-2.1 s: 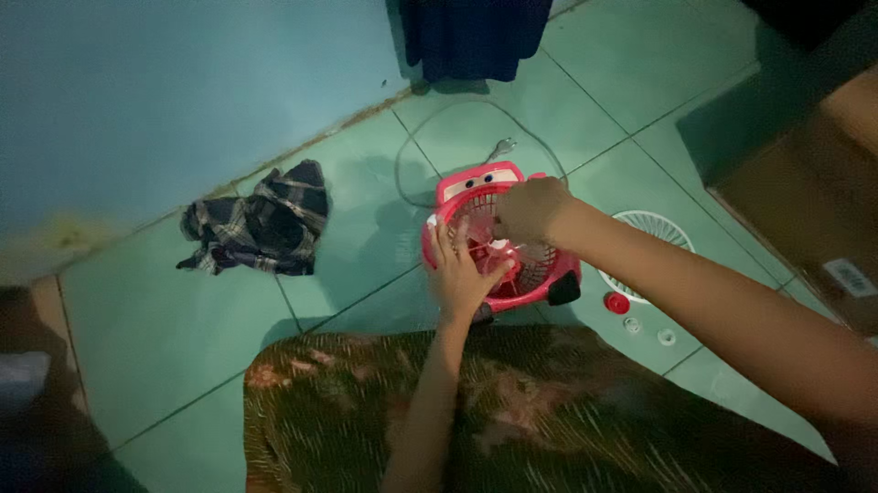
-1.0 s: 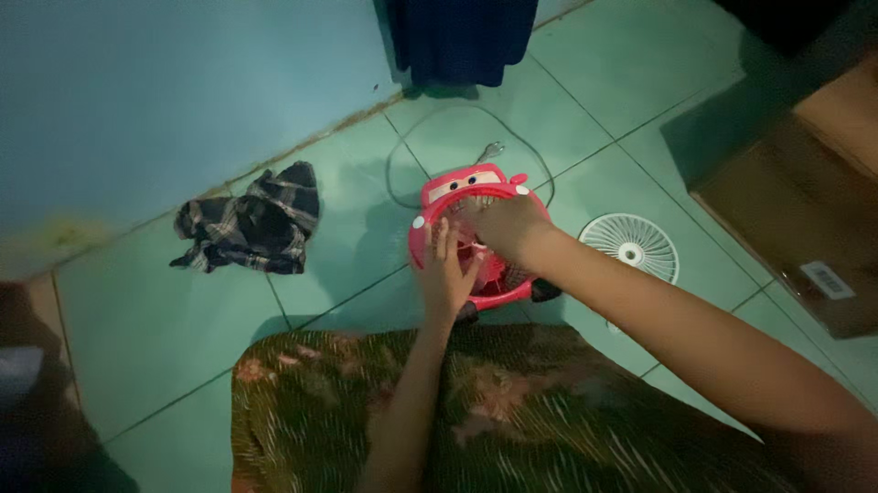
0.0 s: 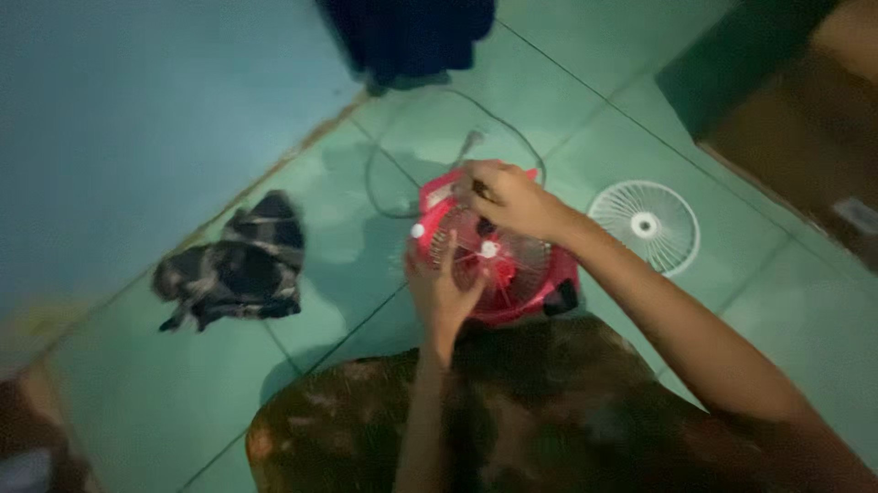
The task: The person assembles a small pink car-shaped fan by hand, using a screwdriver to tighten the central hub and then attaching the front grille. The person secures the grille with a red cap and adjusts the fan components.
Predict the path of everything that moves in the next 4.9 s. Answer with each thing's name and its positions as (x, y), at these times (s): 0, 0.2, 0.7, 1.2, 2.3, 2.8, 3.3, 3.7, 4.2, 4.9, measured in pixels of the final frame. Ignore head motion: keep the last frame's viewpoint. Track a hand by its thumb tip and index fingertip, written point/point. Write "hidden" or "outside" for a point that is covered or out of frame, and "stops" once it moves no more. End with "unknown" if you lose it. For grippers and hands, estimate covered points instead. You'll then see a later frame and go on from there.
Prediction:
black and orange screwdriver: (483, 200) (491, 219) (492, 208) (485, 221) (493, 210) (495, 222) (486, 215) (510, 218) (496, 225) (487, 225)
right hand: (463, 196)/(464, 190) (463, 211)/(474, 214) (482, 221)/(477, 194) (485, 220)/(490, 196) (509, 201)/(490, 197) (469, 224)/(487, 198) (495, 210)/(481, 203) (486, 221)/(494, 202) (488, 232)/(479, 224) (491, 229)/(474, 217)

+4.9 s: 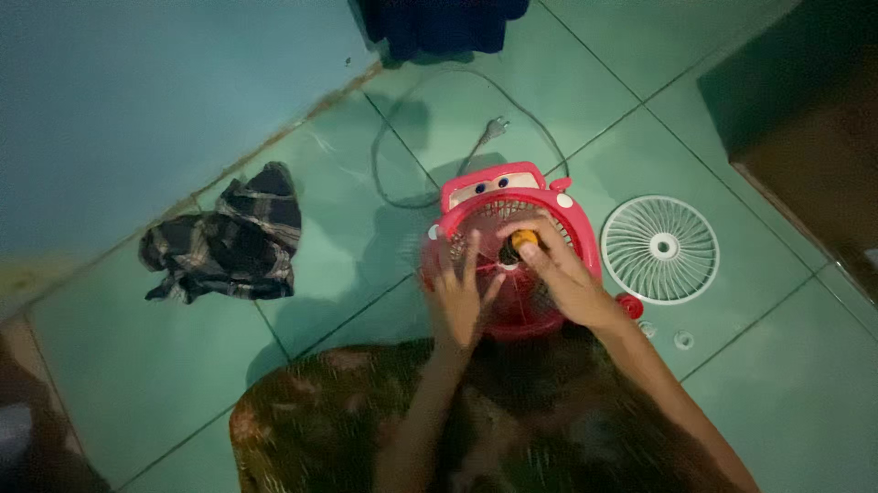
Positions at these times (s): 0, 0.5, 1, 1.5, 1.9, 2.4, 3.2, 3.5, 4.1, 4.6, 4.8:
pink car-shaped fan: (512, 252) (506, 260) (506, 260) (507, 264) (500, 256) (493, 261) (494, 261) (496, 262) (519, 252) stops
black and orange screwdriver: (520, 244) (533, 262) (508, 253) (492, 228) (505, 252) (491, 242) (511, 246) (505, 243) (511, 238) (477, 240) (488, 241)
left hand: (501, 274)/(469, 235) (530, 292)/(501, 247) (527, 262)/(515, 231) (498, 210)/(502, 203) (499, 219)/(529, 222) (510, 219)/(508, 213) (507, 184)/(517, 233) (542, 232)/(512, 232) (535, 246)/(528, 212) (510, 218)/(484, 222) (527, 231)/(488, 229)
right hand: (525, 250)/(506, 233) (511, 269)/(529, 243) (565, 247)/(605, 211) (577, 262)/(594, 235) (571, 266)/(587, 233) (566, 273)/(579, 240) (571, 273)/(584, 245) (569, 276)/(585, 246) (633, 270)/(634, 259) (622, 289)/(626, 259) (630, 284)/(633, 262)

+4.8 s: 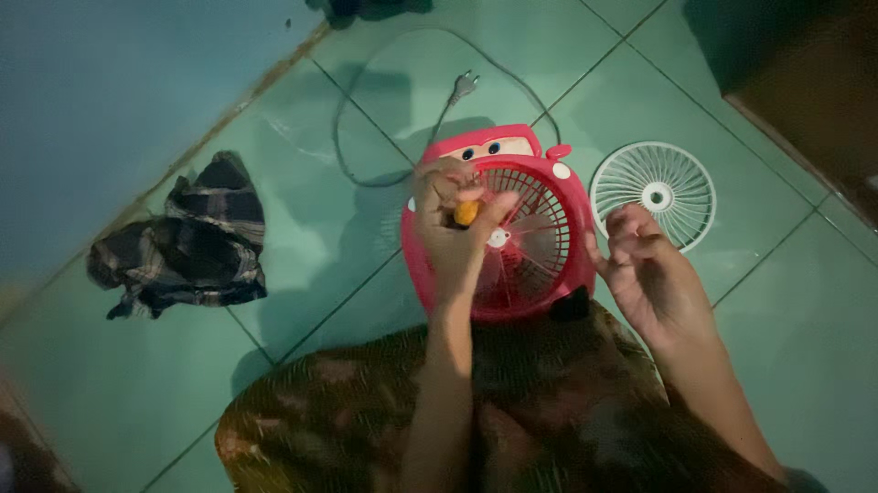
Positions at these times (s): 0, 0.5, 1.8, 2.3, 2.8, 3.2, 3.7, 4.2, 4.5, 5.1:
black and orange screwdriver: (464, 214) (505, 209) (454, 206) (467, 217) (480, 227) (475, 221) (481, 229) (476, 217) (460, 220) (448, 214)
left hand: (506, 197)/(462, 200) (495, 191)/(504, 185) (469, 200)/(476, 188) (485, 212)/(492, 219) (475, 191)/(482, 202) (462, 187)/(490, 213) (525, 195)/(499, 219) (496, 191)/(492, 177) (446, 196)/(441, 193) (419, 194)/(450, 193)
right hand: (625, 243)/(627, 218) (622, 237)/(628, 234) (637, 254)/(656, 233) (662, 233)/(646, 218) (682, 205)/(678, 270) (687, 186)/(655, 201) (649, 169)/(656, 204) (709, 172)/(651, 143) (723, 173)/(650, 133) (673, 170)/(680, 240)

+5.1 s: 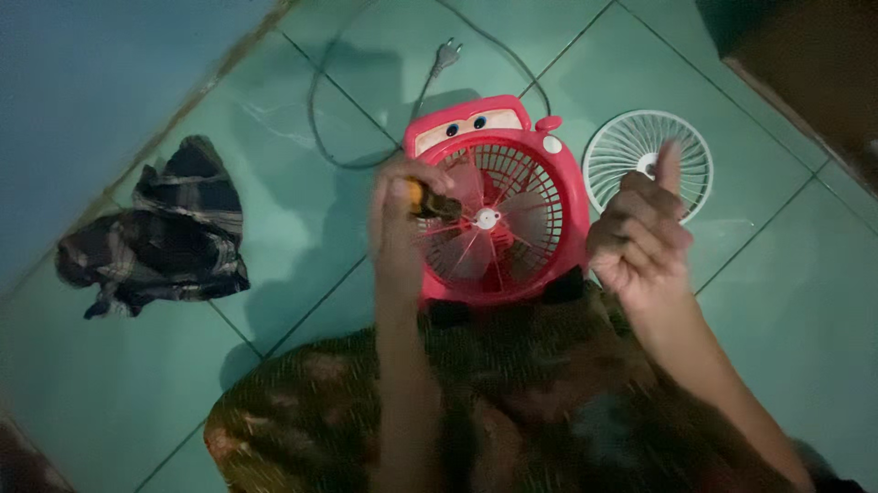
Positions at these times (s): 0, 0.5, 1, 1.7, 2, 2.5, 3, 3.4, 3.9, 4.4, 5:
black and orange screwdriver: (429, 201) (454, 205) (474, 202) (448, 204) (458, 206) (496, 207) (494, 194) (518, 203) (495, 182) (513, 195) (502, 185)
left hand: (396, 181)/(431, 178) (465, 181)/(483, 197) (462, 161)/(470, 165) (427, 207)/(470, 209) (485, 161)/(497, 206) (478, 152)/(500, 224) (475, 184)/(505, 172) (420, 196)/(382, 169) (427, 206)/(392, 189) (402, 207)/(389, 193) (411, 218)/(380, 207)
right hand: (670, 144)/(677, 220) (661, 163)/(682, 238) (581, 192)/(574, 215) (579, 200)/(569, 219) (577, 202)/(572, 219) (545, 217)/(542, 215) (487, 235)/(472, 171) (484, 229)/(513, 183) (508, 177)/(476, 160) (475, 210)/(504, 177) (519, 189)/(488, 171)

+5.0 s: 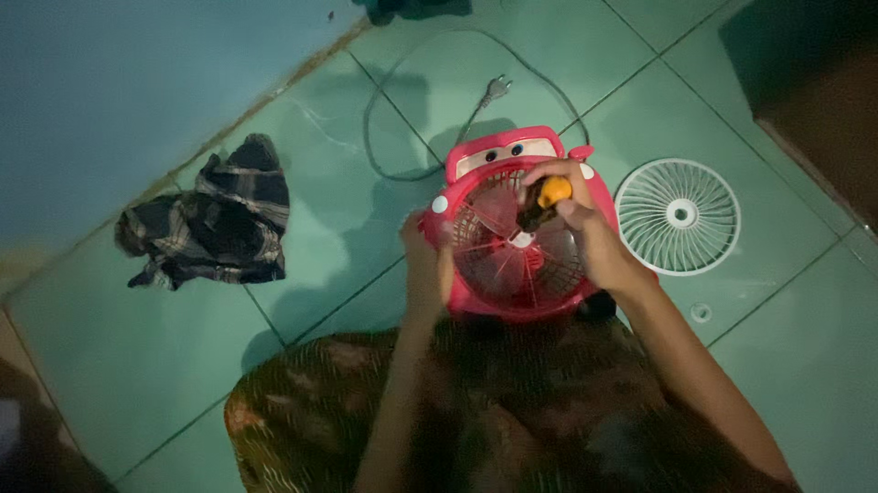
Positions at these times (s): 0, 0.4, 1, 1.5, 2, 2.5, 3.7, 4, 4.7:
pink car-shaped fan: (523, 227) (511, 241) (511, 241) (511, 241) (511, 241) (511, 241) (521, 215) (521, 218) (543, 245)
black and orange screwdriver: (546, 199) (520, 203) (534, 212) (520, 210) (547, 198) (546, 201) (509, 182) (526, 181) (533, 184)
left hand: (448, 226)/(418, 214) (299, 317)/(277, 305) (237, 349)/(245, 344) (222, 366)/(234, 383) (250, 349)/(236, 350) (391, 236)/(386, 231) (476, 199)/(467, 173) (465, 198)/(447, 159) (561, 215)/(518, 126)
right hand: (564, 203)/(533, 185) (517, 218)/(520, 183) (515, 229)/(522, 199) (504, 222)/(512, 189) (508, 207)/(535, 187) (509, 209)/(522, 205) (504, 183)/(526, 173) (509, 182)/(509, 163) (544, 164)/(514, 164)

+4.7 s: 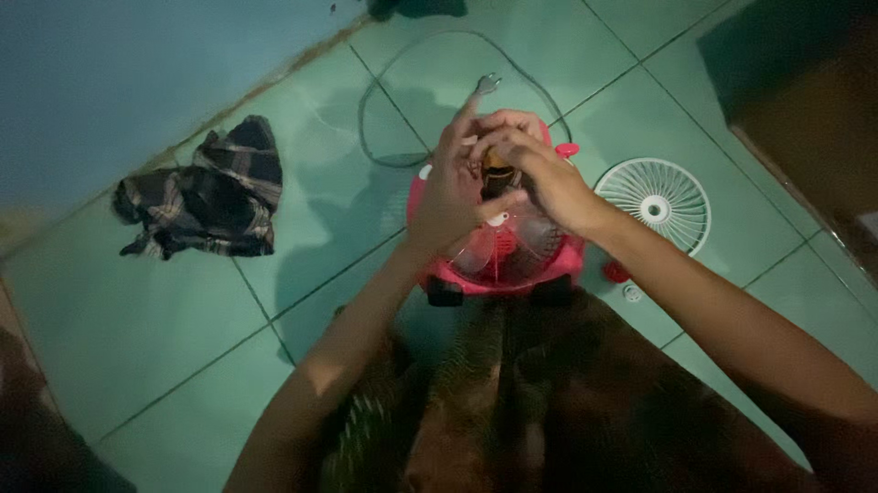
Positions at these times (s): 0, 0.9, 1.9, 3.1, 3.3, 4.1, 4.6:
black and orange screwdriver: (497, 168) (497, 172) (522, 162) (481, 165) (475, 182) (482, 166) (483, 158)
left hand: (521, 198)/(482, 110) (439, 197)/(416, 164) (438, 202)/(408, 177) (459, 212)/(441, 174) (482, 232)/(473, 213) stops
right hand: (506, 148)/(479, 150) (485, 159)/(473, 159) (496, 162)/(501, 167) (473, 172)/(466, 149) (466, 204)/(468, 168) (475, 170)/(458, 156) (466, 182)/(470, 154)

